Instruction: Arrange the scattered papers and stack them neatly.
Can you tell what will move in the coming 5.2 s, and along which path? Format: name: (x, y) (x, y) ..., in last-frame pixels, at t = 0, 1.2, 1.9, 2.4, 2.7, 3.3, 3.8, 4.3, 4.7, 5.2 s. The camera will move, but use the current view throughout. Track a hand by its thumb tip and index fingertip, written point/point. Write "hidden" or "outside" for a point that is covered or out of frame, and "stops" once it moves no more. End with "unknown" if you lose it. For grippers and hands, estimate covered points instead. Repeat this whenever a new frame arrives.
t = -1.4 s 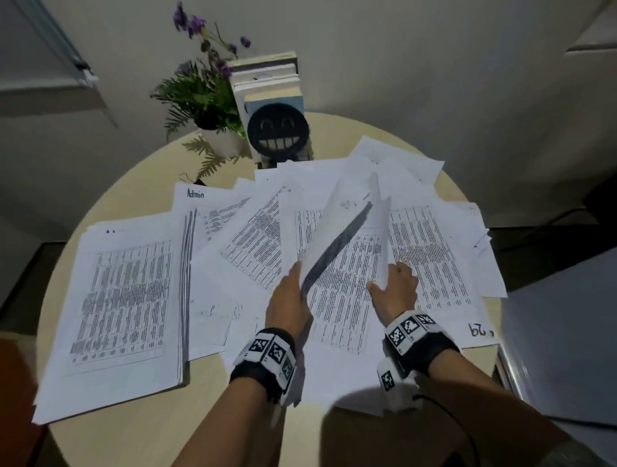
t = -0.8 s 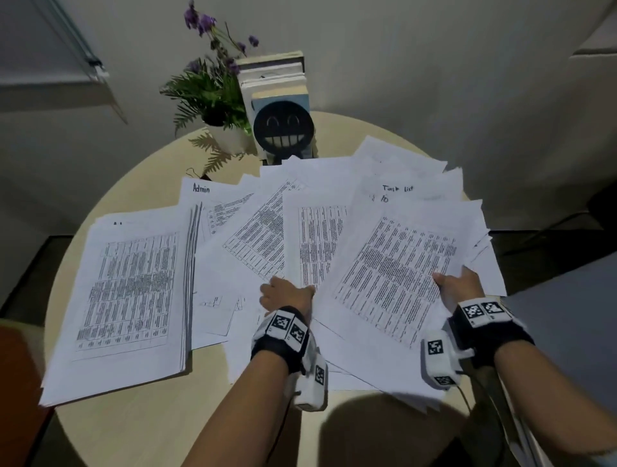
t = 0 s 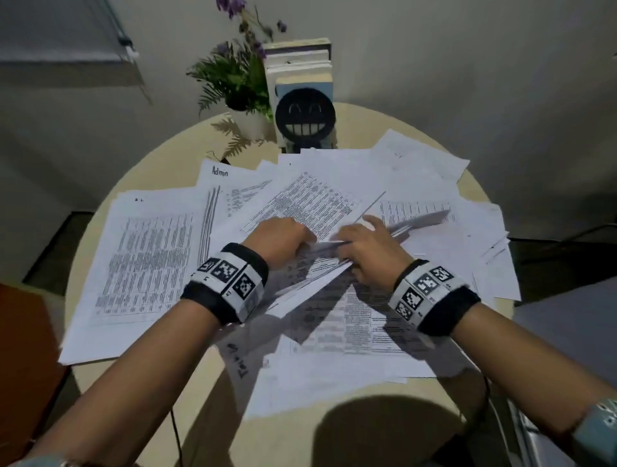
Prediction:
bunch of printed sheets marked 10: (328, 258) (324, 176) (296, 196) (186, 188) (147, 251) (145, 269) (138, 269) stops
bunch of printed sheets marked Admin: (304, 204) (304, 204) (304, 204) (304, 204) (304, 204) (304, 204) (279, 216) (268, 225) (389, 224) (410, 283)
left hand: (296, 238)/(306, 248) (258, 161)/(249, 136) (259, 192)/(243, 170) (145, 223)/(153, 226) (91, 271)/(99, 275) (118, 274)/(70, 271) (249, 260)/(242, 267) (212, 248)/(203, 250) (260, 249)/(232, 253) (309, 277)/(304, 277)
right hand: (356, 272)/(339, 265) (391, 154)/(415, 130) (340, 193)/(345, 190) (245, 222)/(260, 212) (193, 285)/(202, 274) (198, 290)/(227, 266) (290, 273)/(289, 276) (296, 238)/(315, 251) (422, 230)/(421, 219) (461, 281)/(459, 286)

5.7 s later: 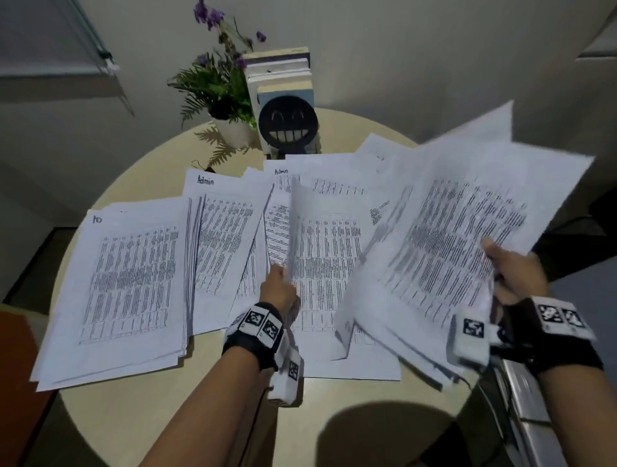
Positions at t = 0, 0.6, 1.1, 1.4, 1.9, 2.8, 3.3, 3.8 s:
bunch of printed sheets marked Admin: (448, 246) (346, 290) (355, 290) (357, 283) (336, 278) (295, 230) (263, 173) (133, 237)
left hand: (285, 285)/(290, 280) (279, 277)/(277, 263) (250, 265)/(251, 235) (321, 259)/(322, 206) (294, 278)/(257, 267) (215, 140)/(198, 133) (232, 217)/(224, 199) (78, 249)/(95, 253)
right hand: (482, 242)/(485, 248) (382, 275)/(387, 268) (391, 282)/(402, 271) (386, 257)/(386, 261) (376, 267)/(380, 259) (360, 153)/(393, 106) (328, 121)/(334, 125) (221, 263)/(224, 256)

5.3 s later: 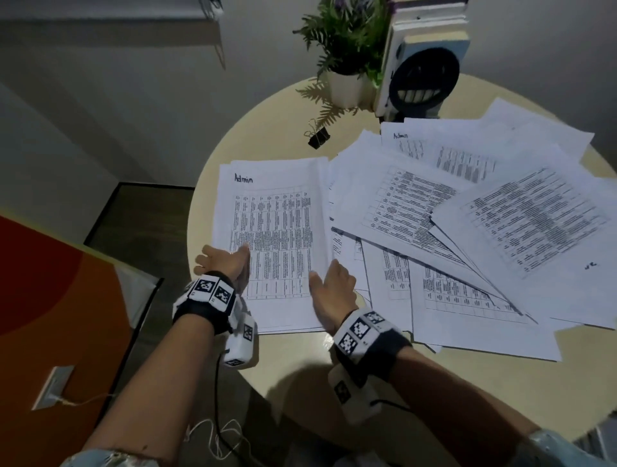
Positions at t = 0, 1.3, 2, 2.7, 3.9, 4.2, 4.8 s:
bunch of printed sheets marked Admin: (273, 244) (260, 245) (260, 245) (260, 245) (260, 245) (260, 245) hidden
bunch of unlabelled printed sheets: (410, 210) (450, 270) (476, 261) (466, 253) (607, 177) (567, 160) (295, 174)
left hand: (246, 247)/(206, 250) (388, 241)/(397, 251) (453, 232)/(438, 237) (447, 234)/(416, 230) outside/(536, 93) (502, 145)/(488, 123) (236, 174)/(230, 174)
right hand: (312, 272)/(336, 258) (478, 212)/(487, 214) (525, 230)/(522, 231) (521, 231)/(540, 222) outside outside (369, 230)/(367, 213)

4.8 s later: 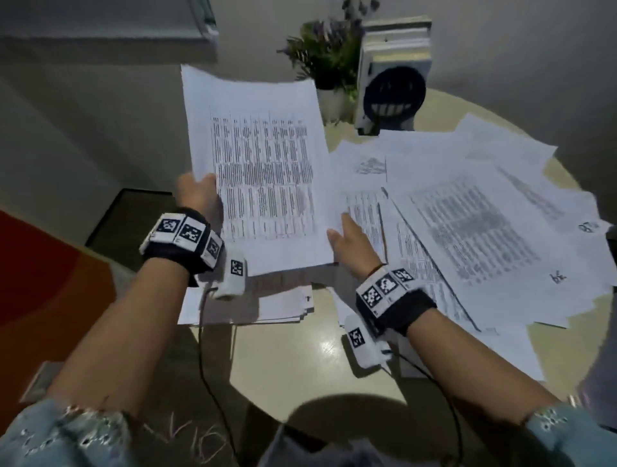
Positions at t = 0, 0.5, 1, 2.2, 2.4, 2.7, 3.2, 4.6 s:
bunch of unlabelled printed sheets: (262, 173) (248, 242) (256, 241) stops
bunch of printed sheets marked 34: (472, 231) (472, 231) (472, 231) (402, 259) (408, 251) (414, 237) (443, 123) (514, 166)
left hand: (211, 173)/(208, 174) (216, 237)/(187, 242) (271, 216)/(273, 213) (354, 242)/(341, 243) (363, 238)/(351, 236) (373, 215)/(364, 225) (379, 112)/(375, 128) (518, 132)/(482, 111)
right hand: (329, 226)/(331, 212) (290, 288)/(314, 255) (386, 244)/(406, 224) (515, 244)/(534, 239) (500, 249)/(519, 239) (497, 259)/(492, 259) (502, 271)/(492, 270) (601, 155)/outside

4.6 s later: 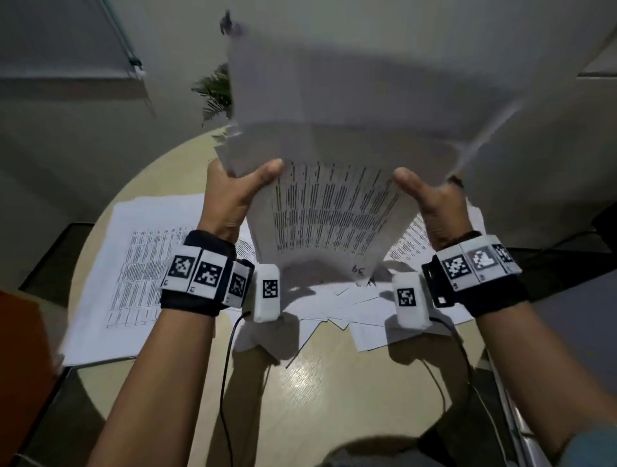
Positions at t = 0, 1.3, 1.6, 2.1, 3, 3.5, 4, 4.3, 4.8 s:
bunch of printed sheets marked 34: (335, 188) (211, 193) (167, 182) (147, 273) stops
bunch of printed sheets marked 28: (410, 241) (410, 241) (410, 241) (410, 241) (395, 213) (386, 207) (354, 226) (338, 232) (411, 214)
left hand: (287, 159)/(277, 141) (127, 152)/(136, 123) (132, 205)/(114, 213) (96, 291)/(92, 282) (257, 256)/(250, 254) (283, 254)/(281, 261) (307, 243)/(294, 251) (305, 241)/(300, 238) (316, 235)/(316, 240)
right hand: (376, 176)/(407, 158) (242, 146)/(235, 147) (232, 199)/(222, 204) (195, 286)/(210, 265) (362, 265)/(380, 245) (383, 233)/(384, 229) (331, 237)/(334, 246) (350, 238)/(361, 234) (437, 235)/(440, 238)

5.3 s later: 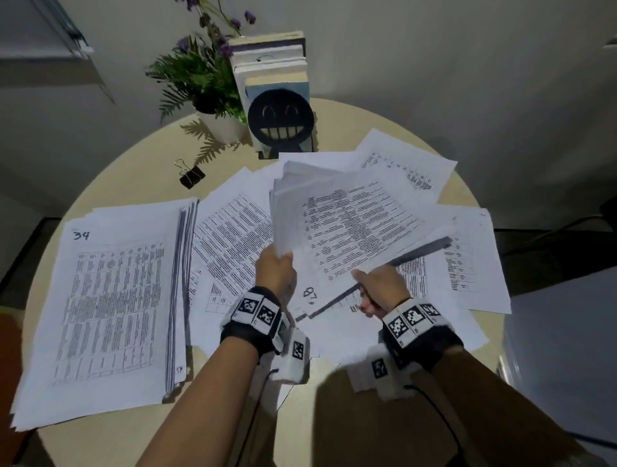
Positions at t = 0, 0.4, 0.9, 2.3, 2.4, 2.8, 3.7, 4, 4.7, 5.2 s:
bunch of printed sheets marked 28: (355, 231) (320, 266) (284, 185) (99, 310) (104, 315) stops
bunch of printed sheets with Admin in the corners: (233, 246) (233, 246) (233, 246) (233, 246) (233, 246) (233, 246) (268, 250) (302, 266) (304, 264) (336, 309)
left hand: (286, 252)/(290, 253) (250, 209)/(257, 220) (202, 173)/(172, 179) (45, 318)/(66, 313) (40, 320)/(51, 312) (83, 309)/(32, 310) (248, 292)/(247, 303) (260, 302)/(258, 297) (260, 288)/(254, 282) (299, 297)/(291, 289)
right hand: (352, 270)/(360, 293) (344, 233)/(356, 224) (367, 190)/(381, 162) (175, 320)/(170, 310) (175, 336)/(184, 311) (171, 320)/(210, 300) (355, 257)/(351, 262) (341, 279)/(357, 263) (384, 258)/(378, 261) (370, 248)/(402, 228)

